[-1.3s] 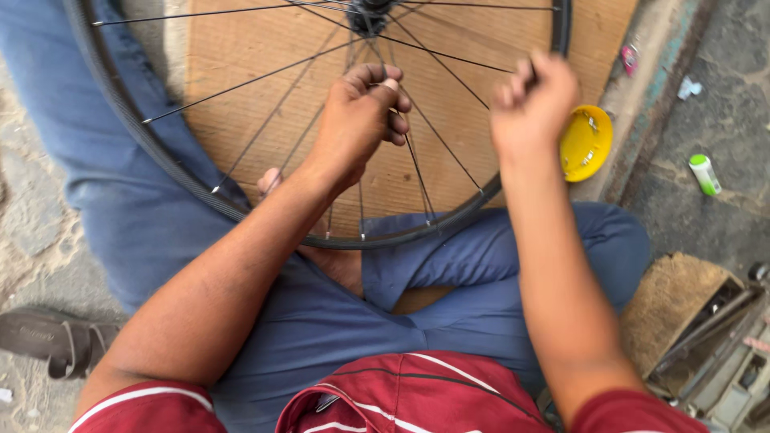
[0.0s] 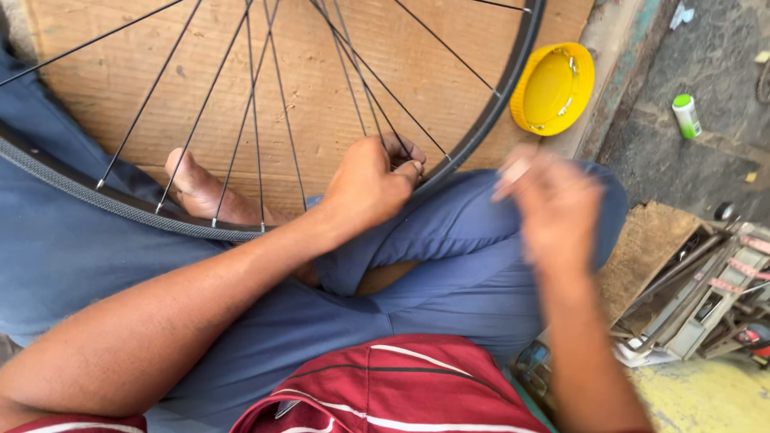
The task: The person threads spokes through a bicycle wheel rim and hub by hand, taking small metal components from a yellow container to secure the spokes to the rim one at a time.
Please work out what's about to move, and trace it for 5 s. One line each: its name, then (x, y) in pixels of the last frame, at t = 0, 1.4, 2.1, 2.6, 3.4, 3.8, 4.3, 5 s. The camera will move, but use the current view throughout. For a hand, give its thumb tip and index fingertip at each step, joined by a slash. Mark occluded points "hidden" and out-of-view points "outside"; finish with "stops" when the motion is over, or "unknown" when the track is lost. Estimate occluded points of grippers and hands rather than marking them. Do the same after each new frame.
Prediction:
black spoked bicycle wheel: (271, 54) (282, 25) (279, 5) (284, 11) (269, 39) (304, 43) (296, 67) (295, 72)
small silver spoke nipple: hidden hidden hidden hidden (574, 63) (512, 206) (433, 212) hidden
left hand: (413, 165)/(414, 161) (433, 171)/(413, 154) (430, 166)/(411, 148) (442, 168)/(419, 148) (416, 182)/(380, 150) (399, 183)/(388, 184) (426, 163)/(415, 157) (423, 174)/(411, 163)
right hand: (513, 167)/(509, 164) (537, 155)/(541, 152) (585, 72)/(597, 59) (547, 62)/(548, 52) (568, 76)/(570, 67) (514, 212)/(518, 202) (432, 211)/(443, 208) (430, 209)/(443, 200)

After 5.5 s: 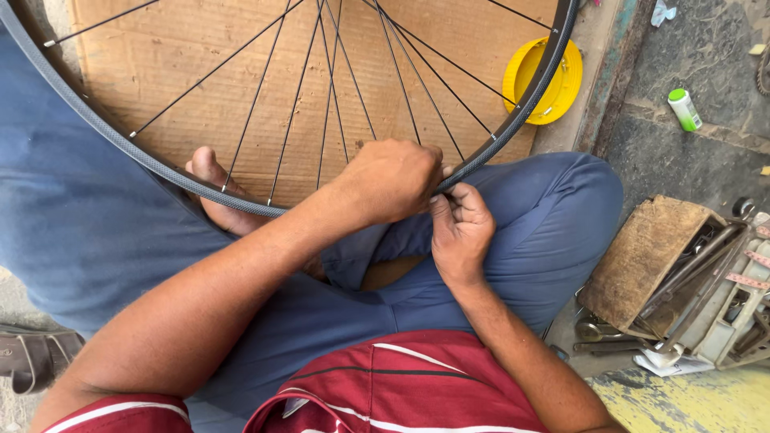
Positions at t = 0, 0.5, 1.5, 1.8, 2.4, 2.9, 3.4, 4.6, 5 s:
black spoked bicycle wheel: (313, 54) (309, 37) (308, 50) (302, 43) (305, 39) (304, 35) (306, 31) (304, 20) (294, 17)
left hand: (443, 180)/(422, 173) (439, 179)/(419, 177) (431, 178)/(413, 175) (433, 179)/(411, 174) (433, 184)/(405, 185) (323, 172)/(312, 169) (381, 78)/(362, 80) (360, 50)/(366, 43) (407, 98)/(410, 95)
right hand: (434, 195)/(439, 179) (440, 202)/(445, 190) (464, 174)/(472, 146) (472, 171)/(484, 137) (514, 119)/(513, 100) (419, 199)/(435, 198) outside (504, 23)/(509, 41) (490, 178)/(491, 171)

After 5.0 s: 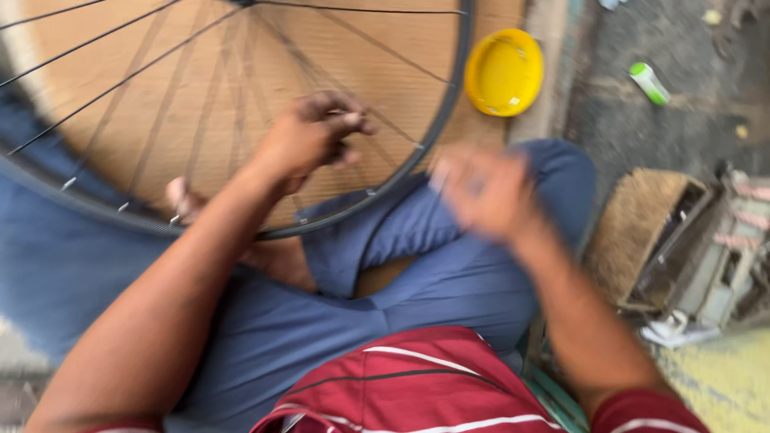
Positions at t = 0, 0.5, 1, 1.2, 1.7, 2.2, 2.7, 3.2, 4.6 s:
black spoked bicycle wheel: (241, 60) (257, 56) (252, 58) (234, 67) (229, 93) (237, 99) (236, 95) (244, 71) (243, 74)
round yellow container: (504, 73) (530, 73) (489, 79) stops
left hand: (358, 116)/(363, 112) (375, 131)/(377, 136) (384, 162)/(389, 160) (386, 171)/(389, 174) (375, 173)/(372, 154) (370, 172)/(366, 155) (389, 172)/(373, 159) (401, 171)/(376, 155) (399, 166)/(375, 150)
right hand: (450, 179)/(450, 172) (552, 71)/(553, 55) (516, 77)/(516, 67) (486, 85)/(485, 75) (464, 171)/(460, 172) (407, 202)/(413, 196) (408, 197)/(421, 186) (488, 143)/(491, 139) (434, 177)/(422, 164)

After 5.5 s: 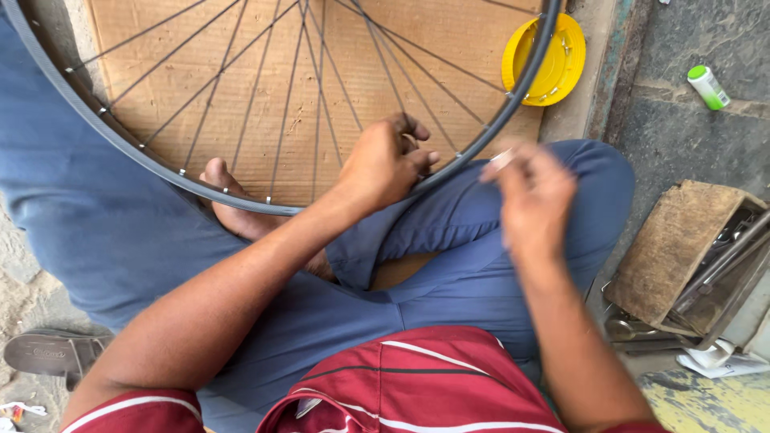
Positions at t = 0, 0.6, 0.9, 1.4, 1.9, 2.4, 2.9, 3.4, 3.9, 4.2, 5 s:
black spoked bicycle wheel: (301, 54) (303, 64) (308, 62) (307, 56) (304, 52) (306, 48) (307, 52) (315, 50) (310, 45) (309, 38) (314, 28)
small silver spoke nipple: (499, 159) (439, 188) hidden hidden hidden hidden hidden hidden hidden hidden hidden
left hand: (433, 153)/(419, 137) (438, 154)/(425, 134) (439, 157)/(426, 135) (440, 156)/(426, 135) (441, 158)/(427, 136) (439, 158)/(425, 137) (433, 155)/(423, 138) (436, 158)/(425, 147) (450, 169)/(424, 174) (450, 168)/(423, 171) (444, 173)/(428, 169)
right hand: (504, 158)/(502, 144) (439, 191)/(453, 189) (443, 192)/(459, 190) (444, 193)/(460, 192) (442, 195)/(459, 194) (437, 194)/(449, 194) (440, 187)/(450, 180) (445, 189)/(446, 183) (440, 190)/(445, 184) stops

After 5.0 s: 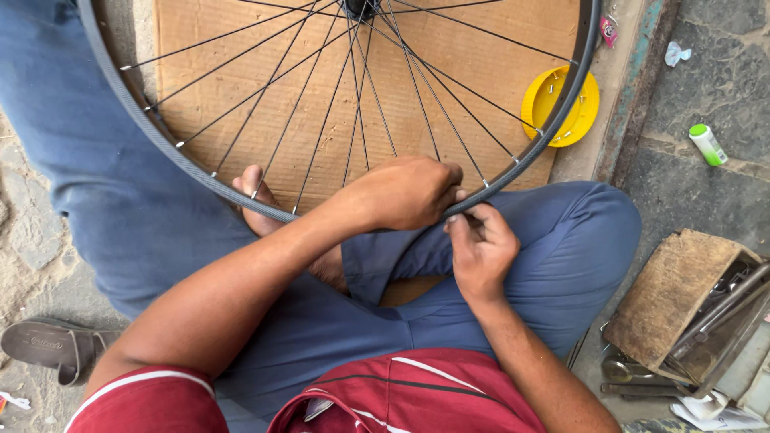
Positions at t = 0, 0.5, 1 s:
black spoked bicycle wheel: (355, 54) (359, 60) (353, 78)
left hand: (462, 195)/(446, 190) (459, 197)/(449, 191) (430, 171)/(436, 167)

